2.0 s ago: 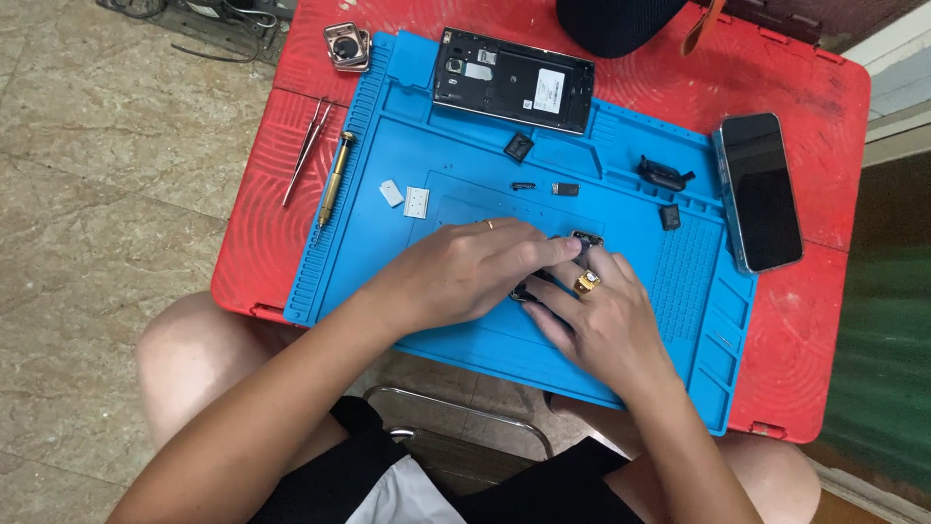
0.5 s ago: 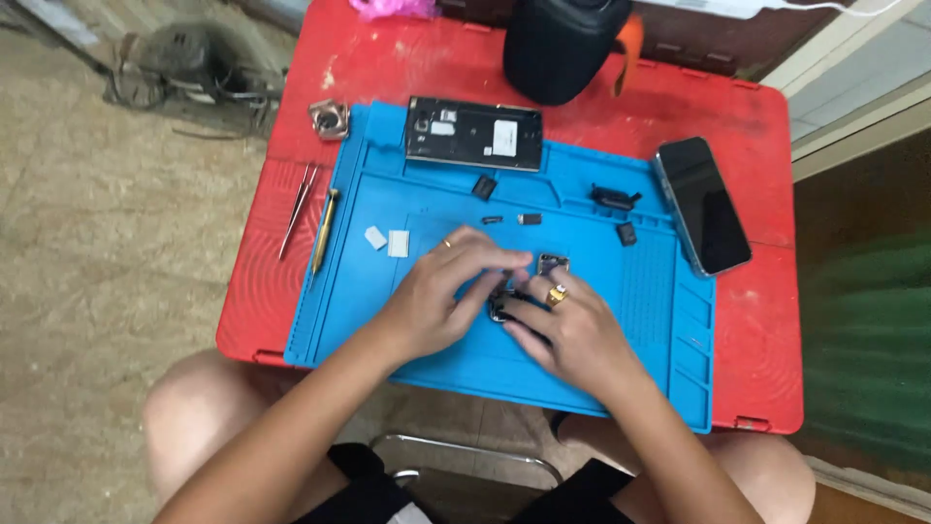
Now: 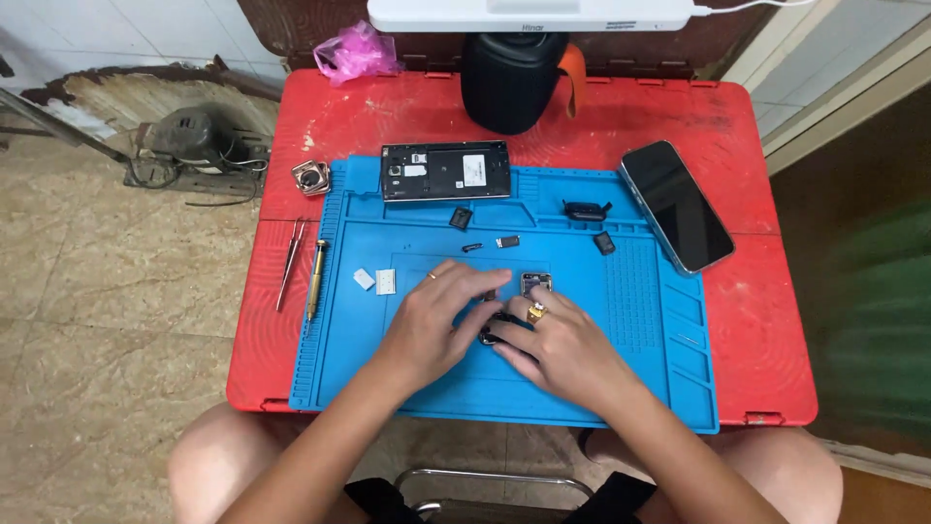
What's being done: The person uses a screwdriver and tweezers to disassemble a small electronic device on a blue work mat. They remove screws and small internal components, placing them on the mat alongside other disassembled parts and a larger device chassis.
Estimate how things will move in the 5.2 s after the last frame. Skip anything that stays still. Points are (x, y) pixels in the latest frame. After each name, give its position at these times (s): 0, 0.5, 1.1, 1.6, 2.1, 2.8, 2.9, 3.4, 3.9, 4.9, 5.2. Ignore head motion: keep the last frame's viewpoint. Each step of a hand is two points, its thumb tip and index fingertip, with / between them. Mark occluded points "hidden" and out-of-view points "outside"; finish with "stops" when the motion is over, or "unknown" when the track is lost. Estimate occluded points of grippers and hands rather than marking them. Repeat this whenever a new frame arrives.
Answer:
bronze precision screwdriver with red ring: (490, 294) (484, 299) (410, 260) (417, 265) (431, 270) (428, 255) (433, 265) (434, 255) (446, 264) (414, 248) (310, 215)
left hand: (494, 302)/(517, 270) (487, 307)/(505, 277) (414, 265)/(393, 216) (420, 270)/(407, 223) (434, 277)/(428, 230) (436, 277)/(462, 268) (440, 280)/(466, 279) (438, 272)/(469, 276) (441, 279)/(473, 280) (422, 266)/(406, 209) (315, 232)/(305, 190)
right hand: (496, 343)/(497, 335) (497, 344)/(495, 335) (496, 346)/(498, 299) (501, 340)/(491, 302) (502, 338)/(489, 305) (498, 350)/(490, 294) (499, 346)/(485, 297) (505, 343)/(497, 297) (504, 338)/(505, 315) (507, 342)/(504, 309) (517, 343)/(494, 303)

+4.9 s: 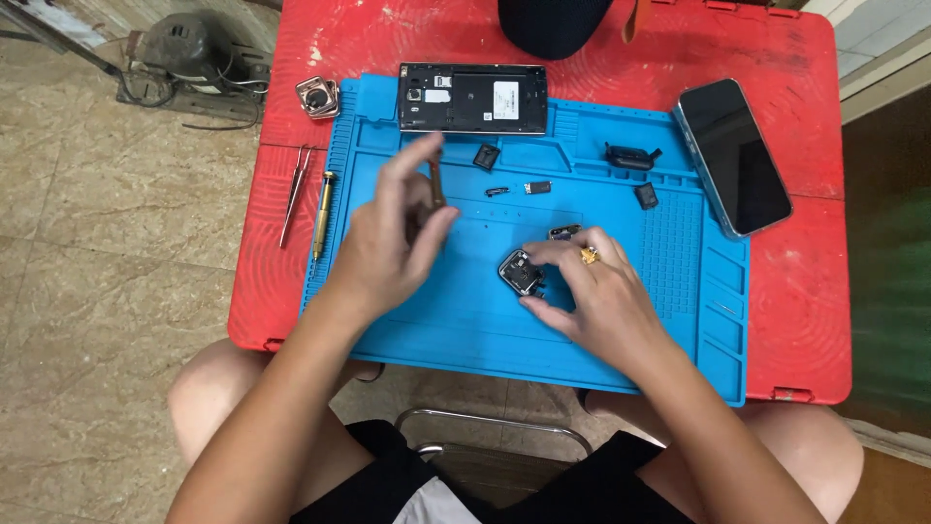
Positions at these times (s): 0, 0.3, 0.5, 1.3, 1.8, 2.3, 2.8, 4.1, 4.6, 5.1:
bronze precision screwdriver with red ring: (436, 185) (318, 139) (327, 146) (345, 165) (357, 173) (434, 192) (516, 257) (511, 232) (501, 240) (433, 188)
small white plate with red mark: (376, 218) (376, 218) (376, 218) (376, 218) (374, 222) (450, 227) (525, 270) (525, 272) (522, 272) (517, 271)
left hand: (444, 207)/(431, 137) (323, 159)/(313, 108) (333, 187)/(356, 155) (359, 215)/(364, 200) (360, 224)/(367, 211) (437, 231)/(444, 230) (504, 253)/(497, 280) (509, 263)/(508, 268) (499, 270)/(506, 276) (441, 229)/(456, 225)
right hand: (529, 296)/(530, 261) (539, 298)/(519, 254) (536, 293)/(521, 255) (538, 295)/(535, 238) (557, 291)/(545, 229) (557, 281)/(536, 240) (544, 295)/(543, 243) (530, 294)/(532, 286) stops

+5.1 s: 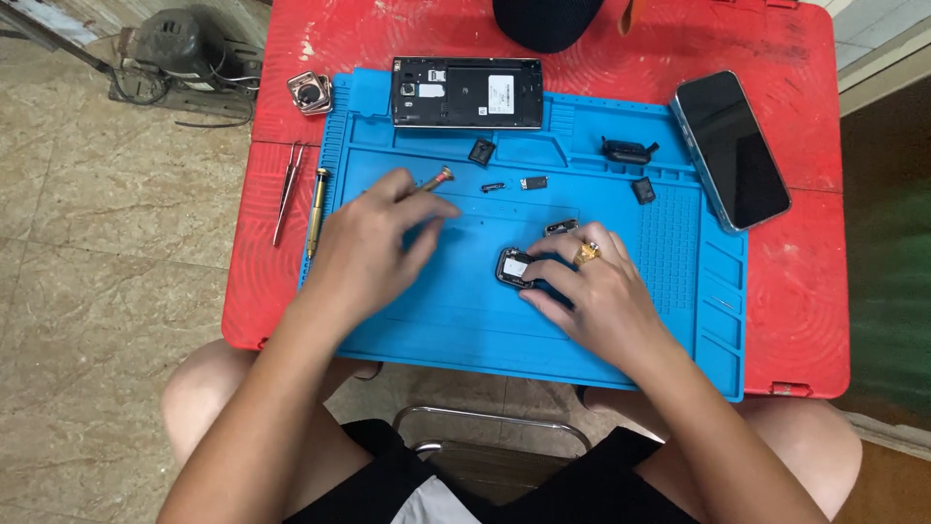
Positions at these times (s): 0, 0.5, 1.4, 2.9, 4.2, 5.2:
bronze precision screwdriver with red ring: (428, 185) (409, 175) (504, 228) (367, 149) (489, 213) (507, 234)
small black square device housing: (516, 268) (516, 268) (521, 276) (526, 280) (526, 291) (526, 291)
small white plate with red mark: (514, 268) (513, 267) hidden hidden (360, 234) (360, 234)
thin black bracket strip: (492, 186) (492, 186) (492, 186) (492, 186) (529, 258) (534, 274)
left hand: (436, 226)/(451, 222) (424, 218)/(446, 217) (509, 274)/(509, 271) (379, 196)/(388, 187) (515, 258)/(514, 258) (522, 273)/(518, 270)
right hand: (527, 287)/(526, 279) (524, 287)/(519, 273) (527, 293)/(544, 281) (530, 304)/(513, 260) (551, 270)/(535, 246) (540, 269)/(534, 267)

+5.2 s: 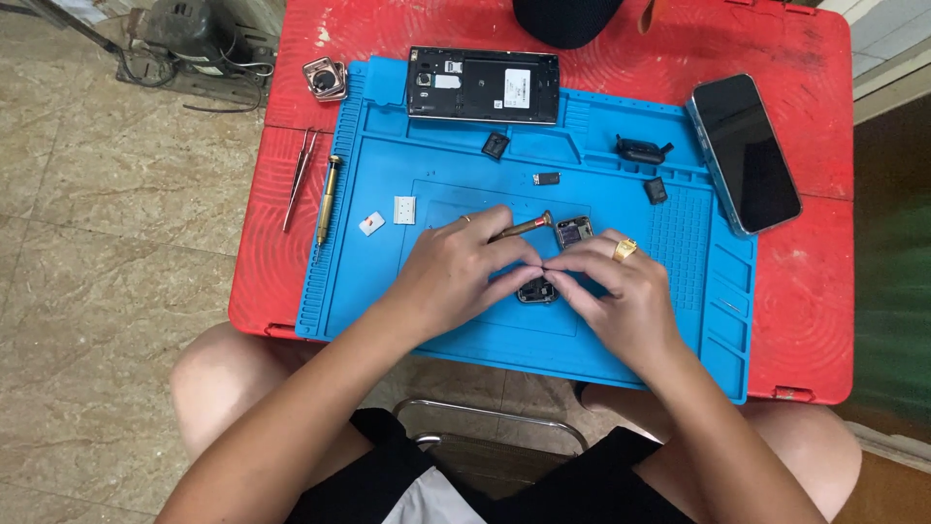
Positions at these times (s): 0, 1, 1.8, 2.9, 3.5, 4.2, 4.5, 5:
thin black bracket strip: (544, 269) (552, 269) hidden (536, 265) stops
left hand: (532, 268)/(528, 265) (534, 268)/(531, 268) (514, 251)/(513, 254) (522, 269)/(519, 264) (501, 265)/(496, 268) (496, 256)/(489, 269) (498, 254)/(490, 271) (504, 257)/(503, 263)
right hand: (550, 264)/(545, 262) (553, 269)/(557, 242) (540, 269)/(538, 272) (535, 279)/(536, 252) (530, 299)/(536, 269) (530, 298)/(531, 281) stops

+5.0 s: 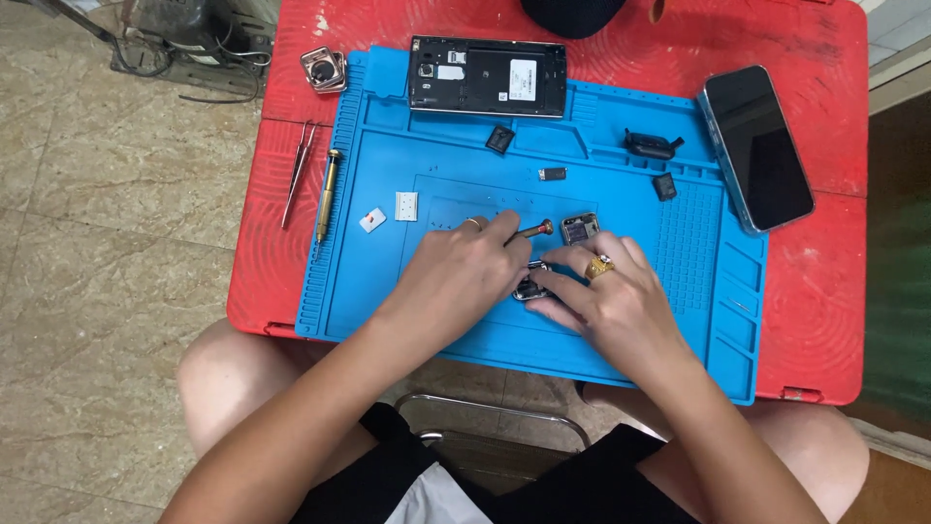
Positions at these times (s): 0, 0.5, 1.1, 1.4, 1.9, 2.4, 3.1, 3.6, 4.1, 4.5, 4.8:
bronze precision screwdriver with red ring: (527, 233) (523, 232) (523, 230) (524, 231) (513, 237) (512, 240) (514, 237) (514, 236) (515, 238) (520, 231) (496, 219)
left hand: (509, 255)/(507, 261) (508, 268)/(506, 268) (510, 265)/(507, 273) (506, 265)/(503, 276) (503, 267)/(506, 270) (502, 269)/(504, 267) (503, 269)/(505, 266) (505, 268)/(506, 269) (506, 269)/(509, 269) (495, 259)/(524, 250) (497, 222)/(524, 176)
right hand: (533, 298)/(538, 280) (534, 303)/(544, 275) (534, 303)/(539, 276) (529, 284)/(532, 269) (535, 276)/(534, 277) (529, 274)/(529, 280) (535, 277)/(534, 288) (548, 277)/(536, 277) (543, 278)/(536, 281) (535, 281)/(532, 276) (536, 285)/(526, 274)

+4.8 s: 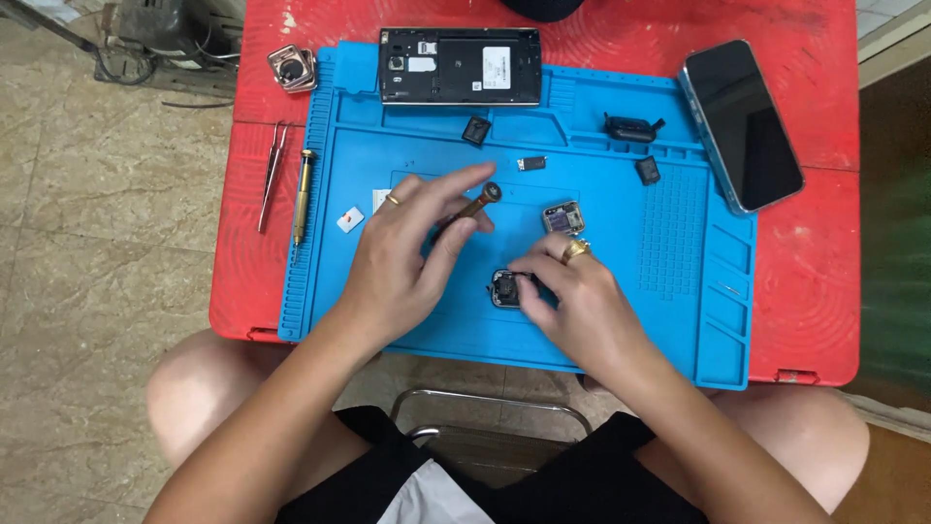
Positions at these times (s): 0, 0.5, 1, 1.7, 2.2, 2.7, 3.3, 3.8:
bronze precision screwdriver with red ring: (467, 213) (432, 200) (436, 199) (476, 260) stops
left hand: (469, 216)/(492, 167) (436, 201)/(443, 181) (440, 205)/(447, 183) (478, 268)/(483, 273) stops
right hand: (518, 277)/(508, 266) (515, 301)/(510, 285) stops

